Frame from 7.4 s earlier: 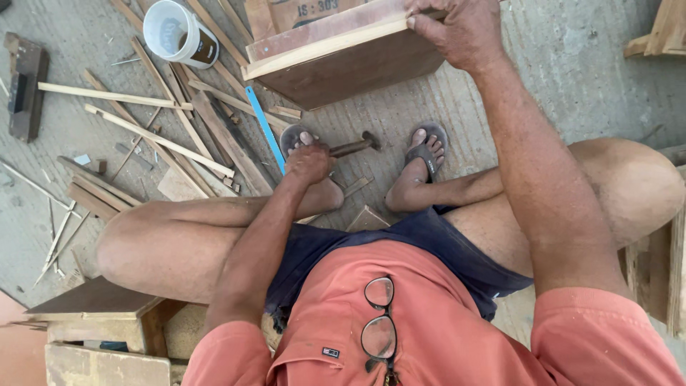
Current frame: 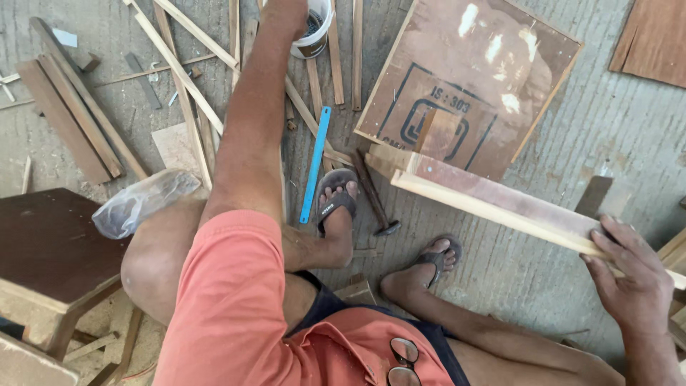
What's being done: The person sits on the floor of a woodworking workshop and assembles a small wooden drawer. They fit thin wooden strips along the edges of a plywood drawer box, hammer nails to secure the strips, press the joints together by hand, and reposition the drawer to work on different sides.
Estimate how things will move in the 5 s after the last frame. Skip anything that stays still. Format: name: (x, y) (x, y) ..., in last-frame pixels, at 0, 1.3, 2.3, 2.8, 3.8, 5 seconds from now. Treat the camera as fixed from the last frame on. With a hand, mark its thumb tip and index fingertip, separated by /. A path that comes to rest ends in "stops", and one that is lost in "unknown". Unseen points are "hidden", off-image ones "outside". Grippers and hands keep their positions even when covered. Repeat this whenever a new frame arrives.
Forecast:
plywood drawer box: (504, 198) (479, 198) (523, 248) (543, 245) (522, 234) (489, 213)
pale wooden edging strip: (541, 231) (539, 224) (597, 274) (613, 278) (589, 262) (536, 224)
right hand: (583, 254)/(596, 235) (578, 255)/(599, 239) (675, 314)/outside outside (660, 302)/(675, 294) (515, 270)/(514, 262)

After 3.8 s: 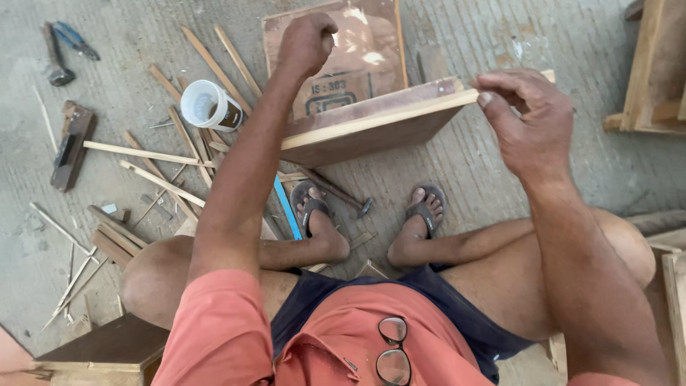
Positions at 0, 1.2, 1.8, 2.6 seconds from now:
plywood drawer box: (370, 127) (361, 132) (356, 132) (361, 129)
wooden-handled hammer: (337, 190) (337, 190) (345, 199) (387, 222)
left hand: (330, 37)/(336, 31) (393, 188)/(391, 177) (342, 196)/(346, 193) (374, 258)/(373, 231)
right hand: (481, 97)/(481, 83) (422, 161)/(415, 156) (463, 101)/(461, 97) (451, 101)/(449, 80)

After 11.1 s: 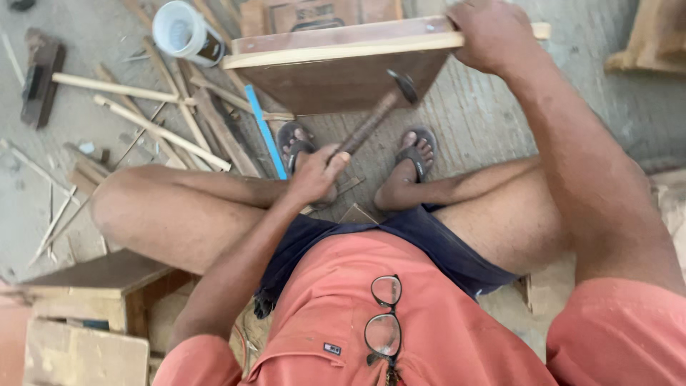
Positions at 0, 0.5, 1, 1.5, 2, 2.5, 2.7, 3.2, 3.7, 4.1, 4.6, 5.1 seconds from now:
plywood drawer box: (343, 66) (371, 64) (354, 72) (345, 88) (375, 89) (394, 97) (392, 101) outside (345, 8) (360, 11) (365, 18) (377, 26)
pale wooden edging strip: (386, 45) (399, 44) (386, 55) (380, 87) (423, 79) (437, 75) (445, 89) outside (364, 79) (354, 88) (373, 82) (393, 84)
wooden-handled hammer: (367, 127) (337, 160) stops
left hand: (344, 157)/(341, 147) (331, 106)/(326, 87) (254, 65)/(250, 60) (263, 90)/(264, 89) (273, 97)/(276, 96) (302, 115)/(302, 118) (315, 141)/(312, 145) (242, 29)/(235, 34) (286, 97)/(277, 84) (291, 148)/(281, 144) (294, 164)/(288, 160) (287, 149)/(282, 143)
right hand: (456, 41)/(455, 21) (475, 44)/(468, 10) (497, 68)/(490, 21) (395, 93)/(408, 59) (394, 96)/(414, 57) (402, 85)/(426, 68) (413, 95)/(436, 78) outside (365, 87)/(374, 65) (354, 95)/(350, 68) (314, 90)/(323, 60) (318, 92)/(327, 63)

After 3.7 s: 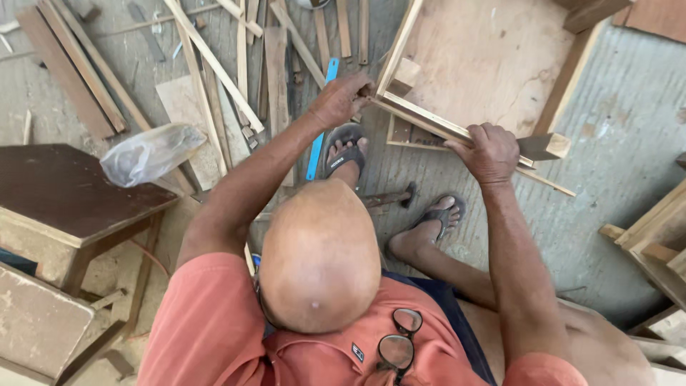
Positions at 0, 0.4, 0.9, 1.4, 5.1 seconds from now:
plywood drawer box: (488, 70) (492, 76) (491, 85) (492, 97) hidden
pale wooden edging strip: (456, 142) (435, 136) (456, 144) (469, 156) hidden
blue hacksaw blade: (322, 120) (324, 105) (326, 98) (324, 102) hidden
left hand: (369, 101)/(371, 86) (328, 141)/(320, 129) (320, 155)/(315, 146) (326, 141)/(323, 130) (327, 146)/(323, 140)
right hand: (448, 145)/(471, 134) (430, 141)/(444, 117) (392, 107)/(418, 85) (392, 108)/(417, 87) unknown

